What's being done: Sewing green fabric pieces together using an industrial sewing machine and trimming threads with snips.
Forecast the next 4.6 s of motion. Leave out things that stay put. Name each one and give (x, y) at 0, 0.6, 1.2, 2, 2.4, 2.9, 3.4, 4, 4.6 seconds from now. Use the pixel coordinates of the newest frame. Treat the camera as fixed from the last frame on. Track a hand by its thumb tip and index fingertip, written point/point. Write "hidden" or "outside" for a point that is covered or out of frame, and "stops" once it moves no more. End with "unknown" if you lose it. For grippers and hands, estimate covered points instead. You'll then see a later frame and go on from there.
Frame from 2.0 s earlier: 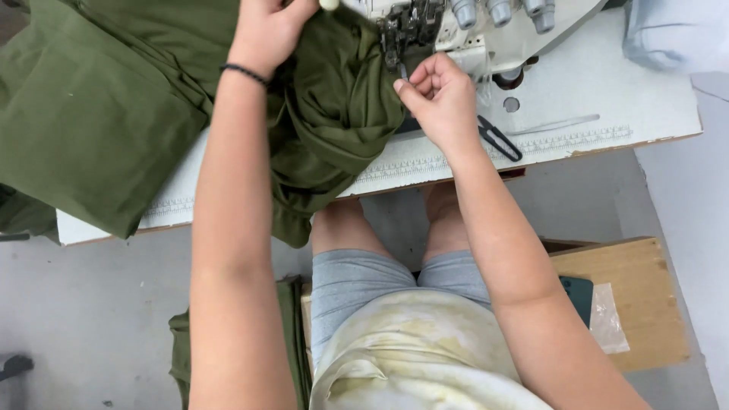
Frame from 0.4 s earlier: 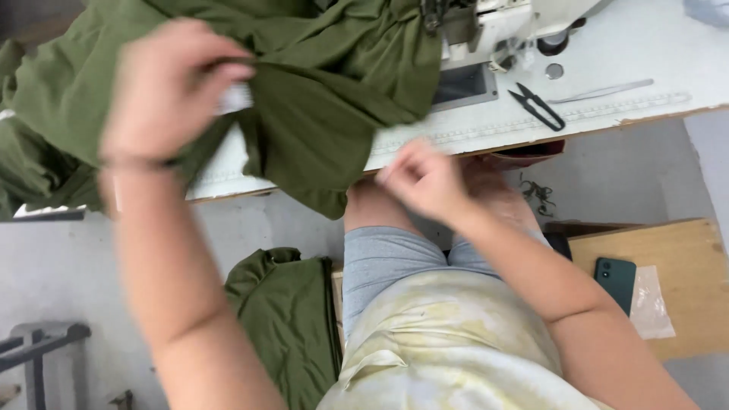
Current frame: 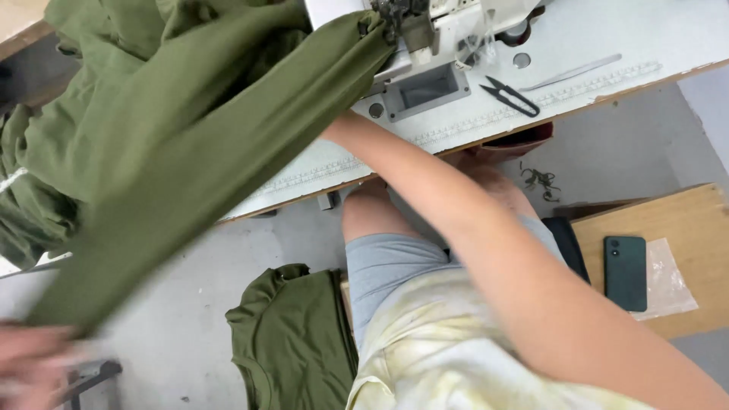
olive green shirt: (245, 125) (330, 148) (319, 153) (333, 166) (341, 165) (346, 165) (353, 171) (355, 165) (358, 165)
right hand: (309, 143)/(310, 128) (390, 99)/(399, 88) (361, 115)/(348, 119) (398, 91)/(415, 87) (407, 100)/(402, 92) (400, 110)/(404, 124) (412, 137)/(411, 148) (399, 119)/(404, 124) (409, 176)/(434, 182)

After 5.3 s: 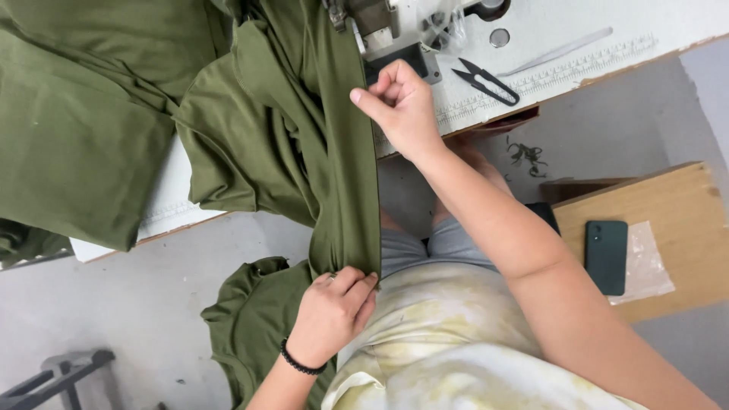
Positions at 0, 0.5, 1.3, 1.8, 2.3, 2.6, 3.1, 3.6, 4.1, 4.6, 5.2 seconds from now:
olive green shirt: (294, 131) (286, 134) (294, 127) (284, 102) (281, 105) (275, 113) (278, 106) (275, 94) (271, 97) (259, 96) (240, 115)
black thread snips: (487, 83) (487, 83) (487, 83) (487, 83) (487, 83) (487, 83) (487, 83) (487, 83) (487, 83) (487, 83) (474, 75)
left hand: (373, 290)/(374, 277) (355, 276)/(359, 267) (382, 272)/(375, 267) (372, 210)/(368, 213) (358, 190)/(348, 188) (362, 190)/(356, 186) (372, 167)/(356, 187) (352, 130)/(354, 145) (344, 132)/(355, 142) (342, 93)/(348, 104) (330, 61)/(331, 63)
right hand: (356, 94)/(383, 94) (370, 96)/(353, 108) (348, 63)/(372, 66) (353, 68)/(380, 70) (361, 93)/(319, 109) (361, 84)/(384, 61) (346, 63)/(376, 53) (354, 89)/(377, 80) (357, 80)/(378, 73) (355, 66)/(386, 64) (457, 70)/(471, 63)

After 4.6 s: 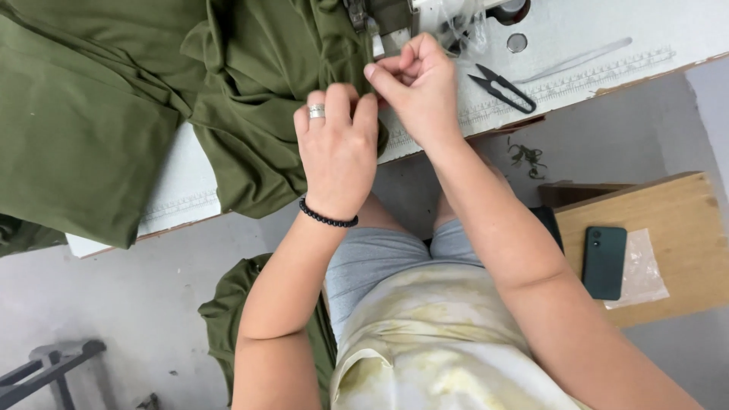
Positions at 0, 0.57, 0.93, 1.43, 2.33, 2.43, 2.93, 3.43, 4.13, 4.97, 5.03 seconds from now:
olive green shirt: (273, 97) (254, 112) (241, 91) (302, 101) (301, 131) (285, 123) (348, 177) (241, 101) (157, 91) (165, 43) (172, 51)
black thread snips: (503, 89) (493, 85) (494, 85) (364, 1) (485, 75) stops
left hand: (361, 98)/(365, 110) (346, 64)/(347, 66) (282, 33)/(301, 36) (285, 52)/(283, 53) (340, 103)/(280, 110) (343, 149)/(291, 139) (338, 346)/(360, 304) (248, 123)/(214, 99) (237, 91)/(244, 80) outside/(282, 8) (303, 6)/(288, 1)
right hand: (371, 70)/(404, 70) (472, 79)/(487, 73) (478, 97)/(488, 63) (363, 45)/(363, 3) (319, 99)/(336, 69) (330, 74)/(331, 62) (437, 64)/(442, 31) (396, 85)/(393, 50) (349, 145)/(368, 113) (368, 130)/(343, 55) (388, 100)/(380, 53)

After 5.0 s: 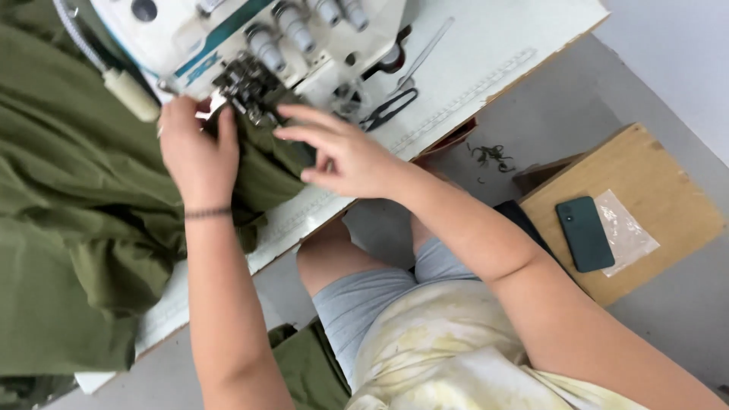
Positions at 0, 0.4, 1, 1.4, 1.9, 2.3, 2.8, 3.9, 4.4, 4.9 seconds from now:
olive green shirt: (125, 182) (129, 184) (143, 201) (143, 201) (143, 201) (143, 201) (143, 201) (124, 200) (119, 204) (116, 211)
small green fabric cuff: hidden hidden (442, 36) (339, 179) (332, 225) (282, 204) (303, 200) (283, 182) (281, 182) (281, 196)
left hand: (220, 111)/(206, 112) (254, 130)/(256, 134) (311, 153)/(287, 123) (312, 192)/(295, 187) (320, 237)/(300, 162) (248, 190)/(244, 208) (290, 198)/(283, 205) (259, 178)/(265, 166) (275, 183)/(275, 190) (263, 191)/(270, 207)
right hand: (309, 161)/(285, 129) outside (432, 44)/(429, 27) (377, 152)/(369, 147) (313, 235)/(292, 226) (318, 196)/(298, 175) (320, 205)/(289, 165) (283, 159)/(285, 170) (287, 173)/(301, 155) (288, 186)/(304, 172)

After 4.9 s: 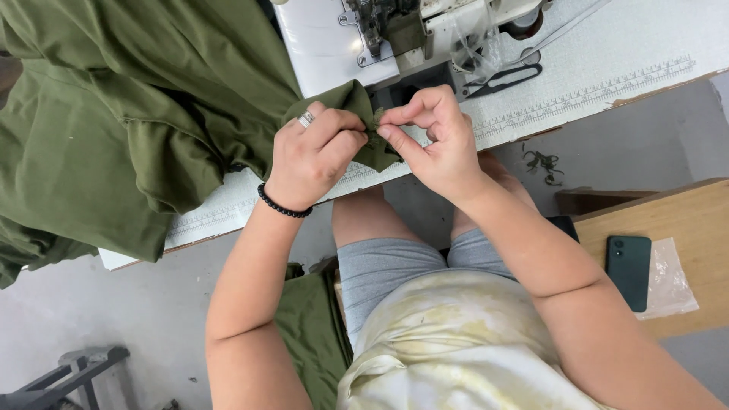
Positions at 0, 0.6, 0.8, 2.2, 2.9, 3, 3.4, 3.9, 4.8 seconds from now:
olive green shirt: (194, 97) (194, 98) (191, 98) (190, 96) (204, 87) (207, 90) (209, 91) (195, 98) (171, 79)
small green fabric cuff: (372, 137) (365, 136) (370, 136) (366, 128) (370, 97) (367, 86) (356, 81) (360, 75) (367, 79)
left hand: (358, 125)/(354, 144) (356, 115)/(349, 113) (354, 125)/(343, 122) (338, 100)/(327, 106) (346, 36)/(315, 2) (340, 14)/(314, 5) (321, 5)/outside (339, 83)/(338, 85) (327, 77)/outside
right hand: (382, 128)/(407, 118) (378, 130)/(404, 112) (385, 128)/(410, 107) (390, 116)/(370, 114) (395, 104)/(376, 71) (388, 89)/(397, 50) (384, 69)/(412, 54) (382, 52)/(391, 40) (357, 113)/(359, 45)

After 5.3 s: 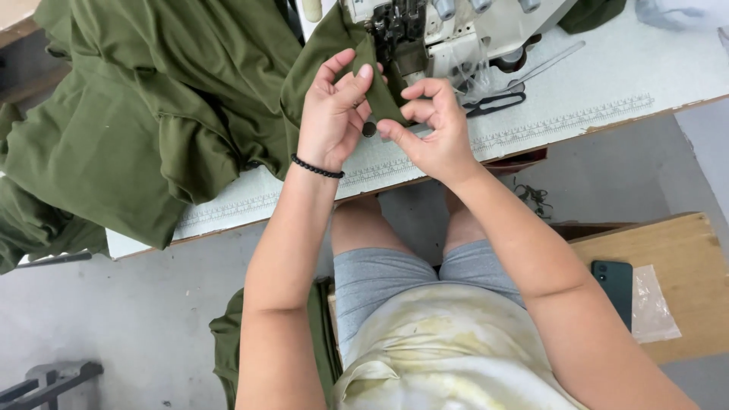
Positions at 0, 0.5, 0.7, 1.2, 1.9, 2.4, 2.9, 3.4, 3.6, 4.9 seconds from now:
olive green shirt: (222, 85) (214, 80) (223, 83) (223, 88) (207, 74) (212, 84) (221, 85) (226, 83) (227, 83) (241, 63)
small green fabric cuff: (385, 97) (340, 60) (347, 61) (380, 87) (369, 99) (388, 97) (387, 108) (389, 111) (390, 116) (399, 137)
left hand: (366, 72)/(351, 54) (282, 67)/(282, 19) (349, 63)/(281, 9) (356, 72)/(359, 32) (376, 132)/(322, 118) (375, 107)/(350, 105) (373, 109)/(382, 102) (368, 95)/(377, 101) (375, 101)/(379, 105) (378, 140)/(379, 128)
right hand: (381, 126)/(409, 100) (365, 94)/(379, 37) (371, 93)/(374, 40) (378, 139)/(391, 94) (381, 119)/(348, 57) (383, 125)/(366, 61) (377, 133)/(375, 64) (377, 131)/(384, 59) (381, 133)/(385, 65) (388, 161)/(412, 128)

